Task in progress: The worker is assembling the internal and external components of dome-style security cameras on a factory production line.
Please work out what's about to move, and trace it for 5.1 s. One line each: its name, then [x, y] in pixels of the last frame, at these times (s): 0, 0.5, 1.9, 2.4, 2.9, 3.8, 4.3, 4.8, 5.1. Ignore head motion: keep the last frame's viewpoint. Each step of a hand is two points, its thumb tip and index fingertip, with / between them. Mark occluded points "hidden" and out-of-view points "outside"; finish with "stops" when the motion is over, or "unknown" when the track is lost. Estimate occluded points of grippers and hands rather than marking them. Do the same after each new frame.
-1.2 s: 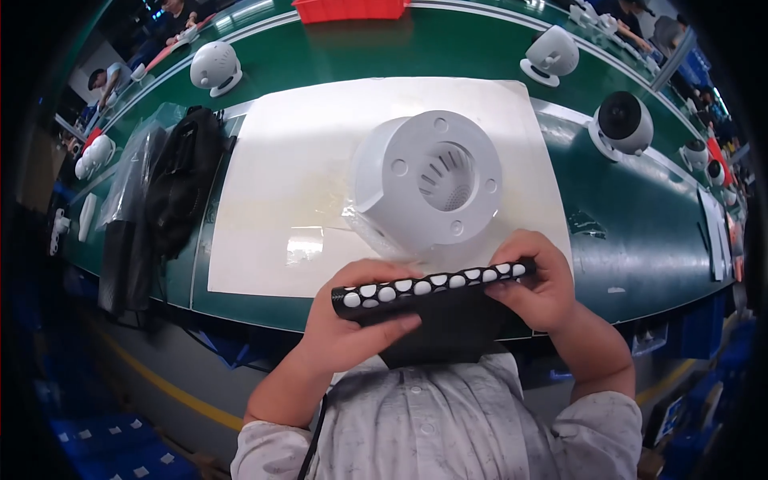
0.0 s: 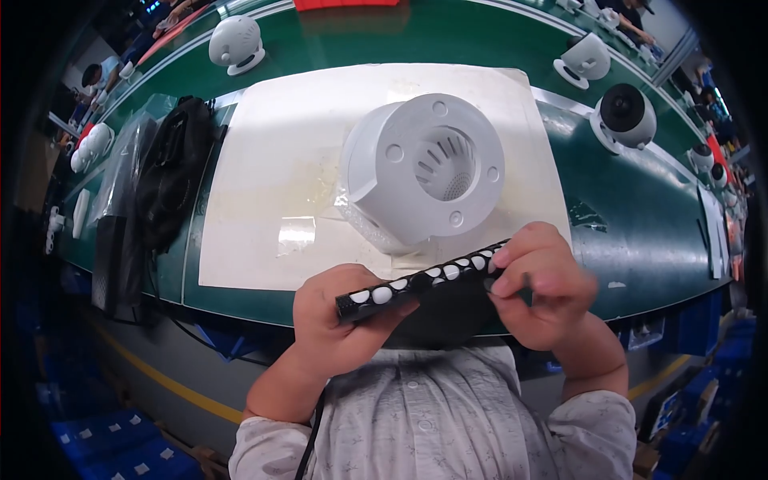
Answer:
black sheet of adhesive pads: [432, 294] [452, 289] [452, 292] [438, 292] [430, 288] [455, 282] [396, 283] [400, 296] [400, 294]
white dome camera with ring base: [422, 172] [422, 172] [417, 172] [420, 173] [422, 176] [427, 171] [528, 46] [569, 57] [569, 57]
white dome camera with ring base: [236, 44] [236, 44] [236, 44] [236, 44] [236, 44] [236, 44] [236, 44] outside outside
small round black pad: hidden [491, 138] [424, 159] [424, 159] [424, 159] [424, 159] hidden hidden hidden
small round black pad: hidden [507, 90] [459, 115] [459, 115] [459, 115] [459, 115] hidden hidden hidden
small round black pad: hidden hidden [477, 164] [468, 225] [465, 222] [465, 222] hidden hidden hidden
left hand: [405, 303]/[385, 299] [413, 300]/[417, 278] [420, 293]/[431, 267] [422, 288]/[427, 267] [419, 281]/[423, 264] [420, 281]/[424, 263] [359, 291]/[347, 275] [361, 317]/[367, 290] [373, 307]/[361, 297]
right hand: [497, 286]/[525, 276] [502, 156]/[542, 51] [480, 203]/[471, 161] [478, 253]/[487, 215] [454, 293]/[457, 285] [518, 186]/[521, 152] [535, 61]/[535, 60] [416, 53]/[419, 48] [421, 39]/[426, 29]

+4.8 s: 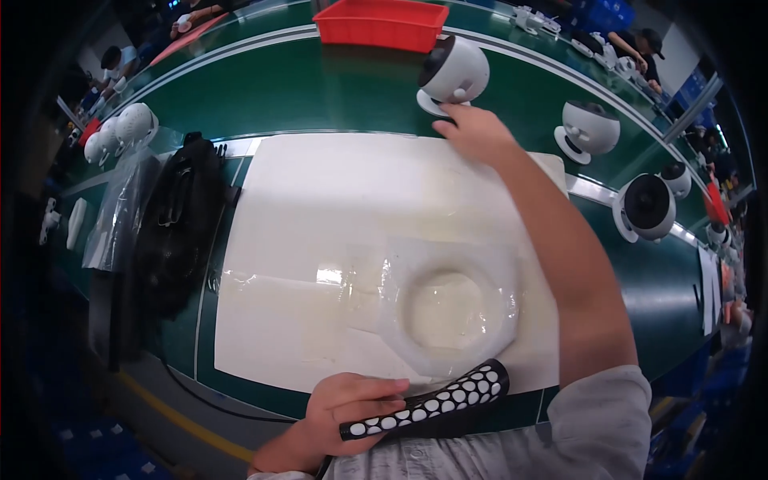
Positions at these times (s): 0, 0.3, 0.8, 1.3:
black sheet of adhesive pads: [430, 408] [432, 410] [445, 419] [455, 423]
white dome camera with ring base: [454, 76] [485, 86] [484, 347] [475, 313]
left hand: [389, 421]/[399, 404] [404, 418]/[395, 412] [414, 426]/[401, 422] [423, 428]/[418, 401]
right hand: [457, 121]/[458, 114] [471, 113]/[476, 101] [555, 286]/[524, 280] [496, 420]/[531, 386]

